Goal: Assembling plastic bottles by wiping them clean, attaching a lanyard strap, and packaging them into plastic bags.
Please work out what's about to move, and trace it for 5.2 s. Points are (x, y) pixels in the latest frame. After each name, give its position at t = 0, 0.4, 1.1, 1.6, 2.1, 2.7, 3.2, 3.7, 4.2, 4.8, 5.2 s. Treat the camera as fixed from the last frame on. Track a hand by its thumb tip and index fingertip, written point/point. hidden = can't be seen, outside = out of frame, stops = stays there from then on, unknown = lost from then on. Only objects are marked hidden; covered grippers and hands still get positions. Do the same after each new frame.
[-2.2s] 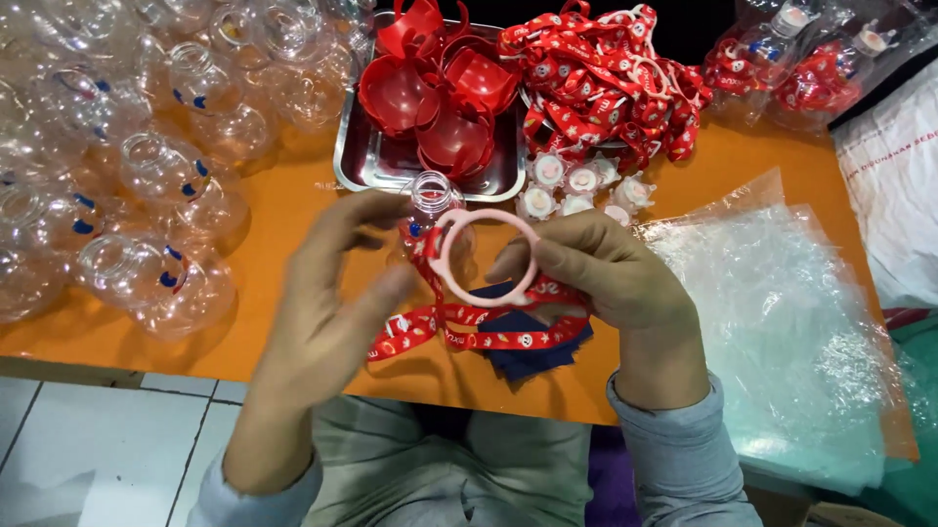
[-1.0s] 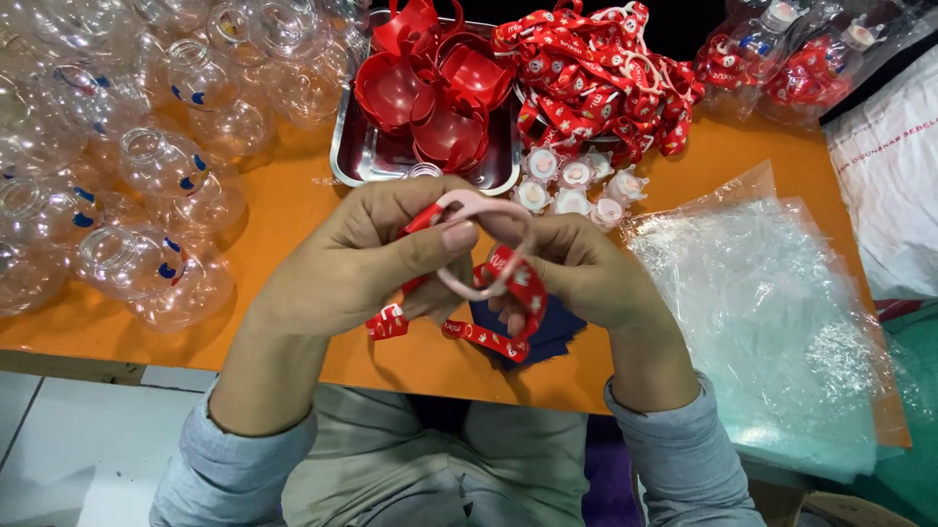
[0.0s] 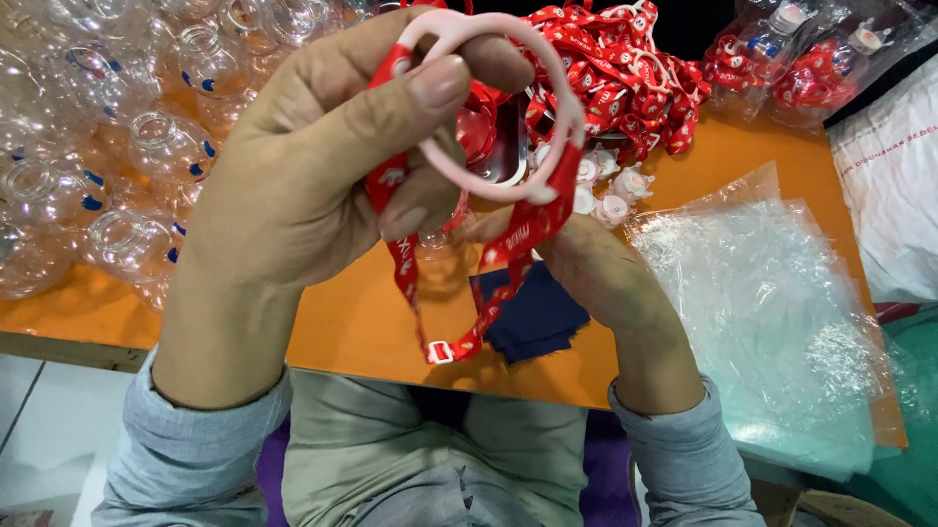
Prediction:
red lanyard with pink ring: (539, 202) (556, 188) (484, 218) (464, 209) (447, 200) (439, 182) (439, 233) (468, 185) (500, 175) (500, 168) (468, 201)
left hand: (457, 77)/(535, 87) (502, 54)/(574, 64) (295, 29)/(284, 115) (214, 31)/(214, 114) (108, 45)/(134, 109) (104, 23)/(127, 92) (407, 146)/(452, 144) (423, 169)/(458, 170) (398, 201)/(439, 166) (369, 214)/(414, 173) (348, 236)/(375, 178)
right hand: (547, 227)/(488, 239) (543, 247)/(511, 193) (510, 247)/(467, 235) (488, 275)/(461, 253) (546, 269)/(509, 252) (538, 258)/(532, 312) (530, 254)/(501, 244) (579, 166)/(559, 193) (636, 123)/(615, 154) (653, 114)/(622, 145) (608, 144)/(577, 170)

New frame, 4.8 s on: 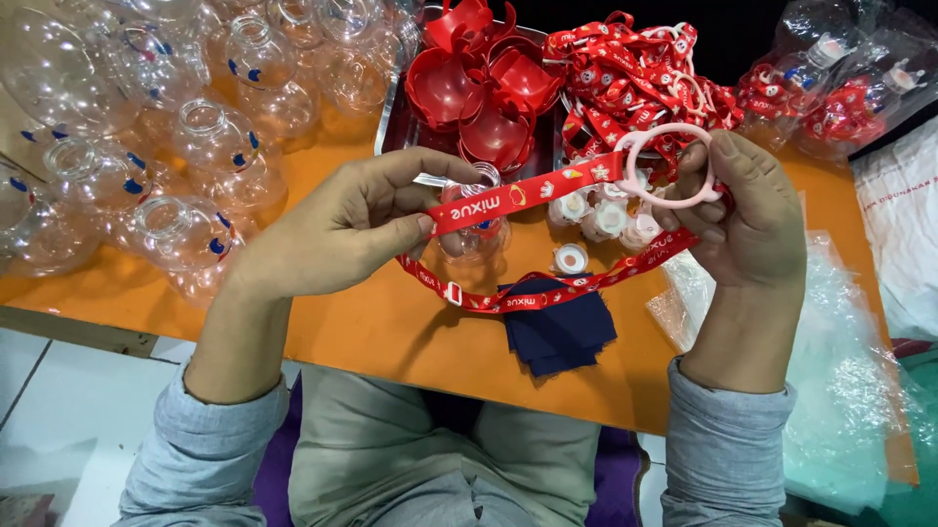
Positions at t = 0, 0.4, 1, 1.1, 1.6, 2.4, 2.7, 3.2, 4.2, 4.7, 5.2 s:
red lanyard with pink ring: (564, 183) (533, 213) (492, 248) (488, 245) (482, 223) (475, 219) (480, 225) (449, 326) (453, 330) (457, 327) (456, 321)
clear plastic bottle with blue eyes: (472, 234) (472, 234) (472, 234) (472, 234) (472, 234) (472, 234) (472, 234) (472, 234) (500, 222) (507, 210) (511, 194)
left hand: (433, 219)/(481, 181) (411, 239)/(440, 183) (481, 198)/(494, 205) (475, 191)/(487, 198) (473, 175)/(479, 179) (461, 169)/(463, 174) (463, 177)/(465, 181) (452, 197)/(451, 209) (445, 214)/(453, 224) stops
right hand: (720, 141)/(683, 169) (679, 168)/(643, 190) (551, 188)/(524, 218) (540, 201)/(525, 218) (526, 192)/(522, 200) (504, 182)/(503, 190) (509, 184)/(496, 187) (515, 200)/(517, 215) (509, 223)/(500, 234) (517, 222)/(505, 229) (534, 210)/(531, 200)

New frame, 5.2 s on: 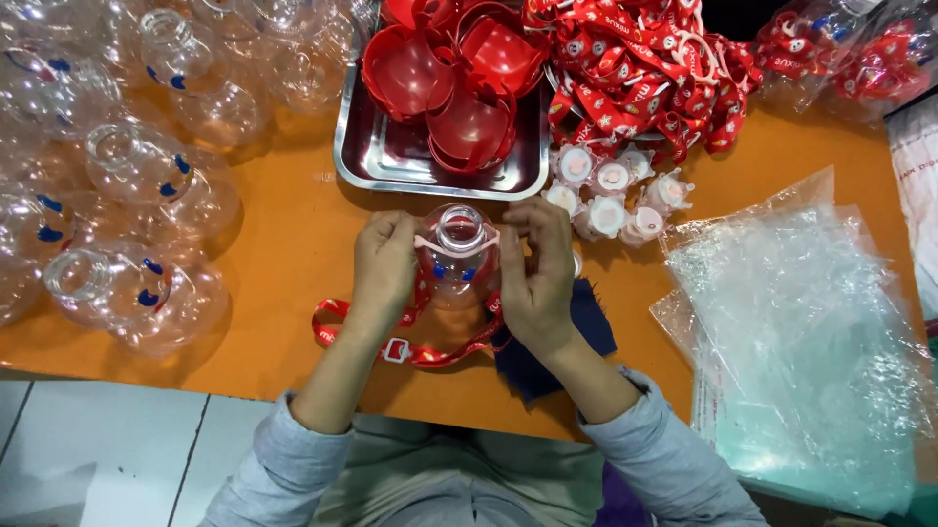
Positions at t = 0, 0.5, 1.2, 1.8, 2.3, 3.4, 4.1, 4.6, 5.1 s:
clear plastic bottle with blue eyes: (457, 263) (447, 266) (455, 242) (449, 246) (435, 250) (422, 246) (436, 240) (442, 242) (445, 240)
left hand: (421, 229)/(430, 242) (432, 276)/(435, 233) (440, 264)/(438, 227) (455, 285)/(439, 245) (440, 290)/(433, 222) (477, 277)/(431, 193) (414, 252)/(428, 239) (417, 270)/(432, 270) (443, 274)/(433, 274)
right hand: (512, 232)/(508, 220) (478, 288)/(486, 221) (492, 264)/(497, 220) (470, 281)/(492, 242) (483, 269)/(484, 245) (483, 272)/(475, 268) (443, 283)/(468, 199) (443, 280)/(461, 199) (445, 281)/(473, 207)

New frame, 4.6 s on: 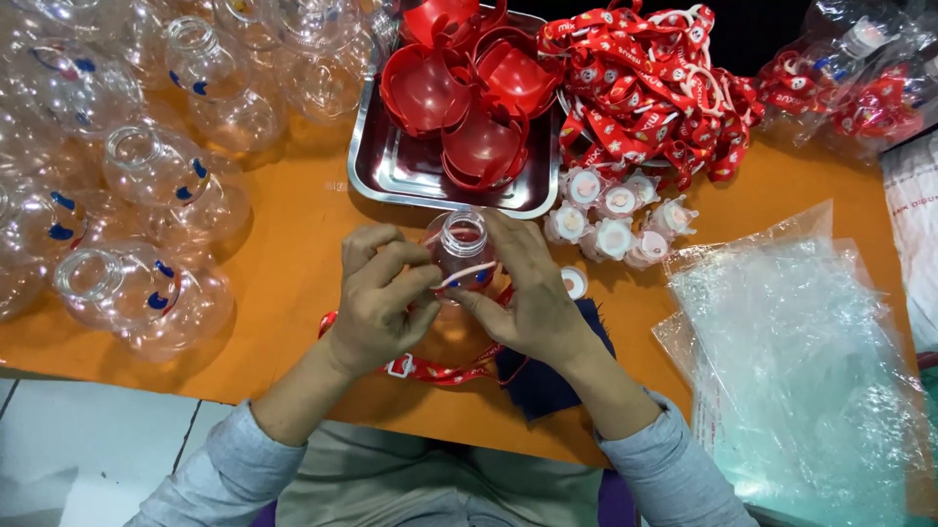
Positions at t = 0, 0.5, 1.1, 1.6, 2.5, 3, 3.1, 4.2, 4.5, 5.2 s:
clear plastic bottle with blue eyes: (463, 263) (462, 264) (452, 264) (454, 266) (464, 272) (464, 277) (461, 275) (481, 277) (484, 280) (482, 290)
left hand: (424, 285)/(439, 285) (449, 289)/(440, 289) (457, 289)/(426, 285) (456, 284)/(422, 291) (447, 300)/(425, 263) (445, 311)/(418, 293) (444, 310)/(420, 299) (427, 270)/(421, 288) (439, 291)/(421, 257) (500, 334)/(475, 227)
right hand: (450, 295)/(472, 216) (452, 297)/(483, 224) (501, 261)/(486, 256) (499, 265)/(486, 267) (499, 275)/(496, 253) (503, 275)/(504, 256) (492, 298)/(501, 241) (450, 318)/(492, 216) (451, 323)/(494, 224) (520, 273)/(510, 276)

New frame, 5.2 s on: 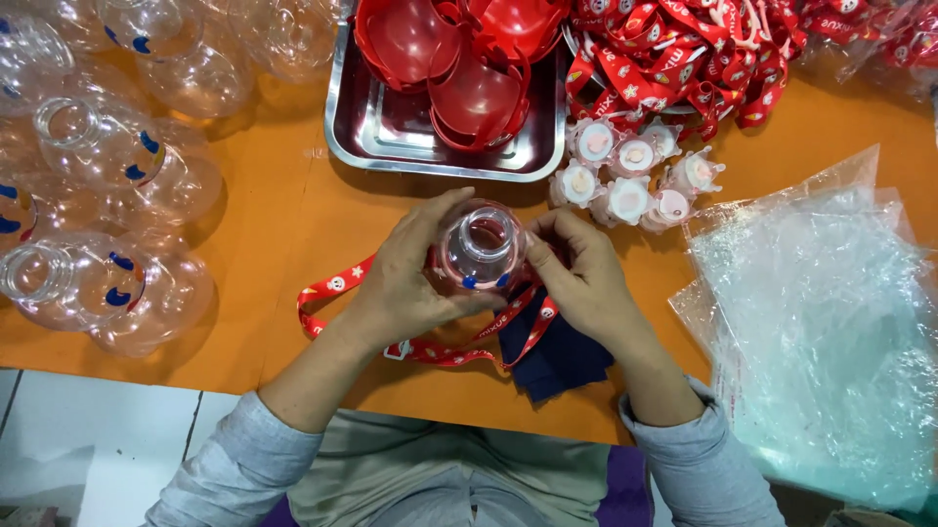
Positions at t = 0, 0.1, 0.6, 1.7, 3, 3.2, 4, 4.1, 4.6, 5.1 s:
red lanyard with pink ring: (443, 356) (444, 355) (468, 349) (466, 344) (449, 343) (449, 346) (462, 348) (463, 343) (471, 295) (476, 316)
left hand: (503, 305)/(470, 187) (510, 314)/(471, 186) (506, 310)/(465, 184) (503, 308)/(449, 194) (444, 257)/(437, 270) (427, 232)/(426, 255) (392, 254)/(372, 217) (353, 251)/(339, 207) (285, 252)/(283, 224) (301, 263)/(296, 239)
right hand: (524, 236)/(513, 239) (527, 239)/(519, 252) (527, 249)/(530, 268) (547, 257)/(551, 262) (480, 290)/(505, 191) (480, 289)/(500, 188) (600, 262)/(588, 194) (620, 258)/(616, 198) (654, 248)/(648, 215) (632, 273)/(646, 231)

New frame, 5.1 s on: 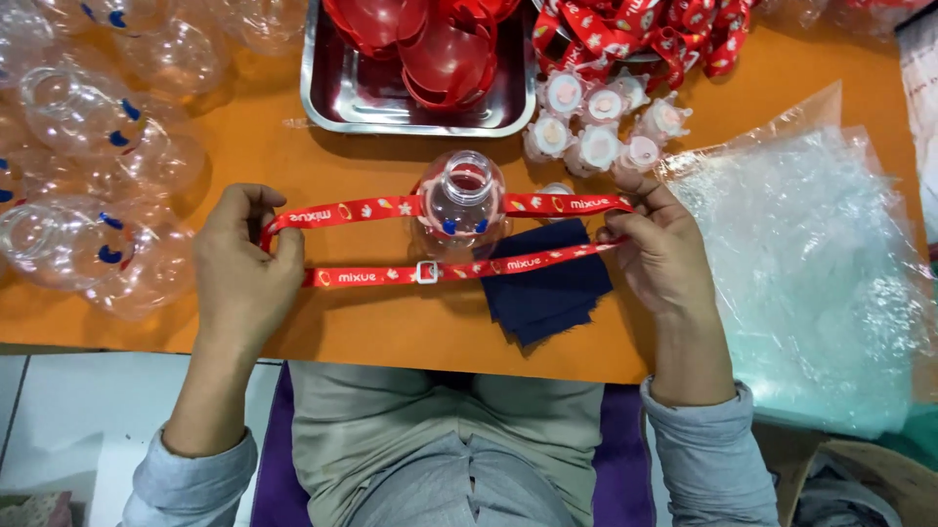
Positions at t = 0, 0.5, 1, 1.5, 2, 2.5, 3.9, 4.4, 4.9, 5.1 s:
red lanyard with pink ring: (457, 271) (460, 268) (451, 267) (458, 287) (478, 245) (466, 132) (453, 250) (447, 256) (449, 250) (450, 247)
left hand: (285, 230)/(279, 206) (333, 253)/(326, 216) (416, 290)/(424, 277) (424, 298)/(426, 279) (386, 248)/(421, 224) (383, 136)/(412, 114) (433, 277)/(467, 280) (449, 302)/(453, 290) (424, 270)/(428, 258) (425, 276)/(438, 253)
right hand: (605, 222)/(616, 179) (588, 237)/(617, 193) (491, 286)/(487, 261) (497, 279)/(489, 283) (524, 263)/(524, 210) (550, 139)/(525, 126) (469, 295)/(476, 258) (466, 298)/(473, 254) (438, 309)/(445, 260) (444, 303)/(439, 258)

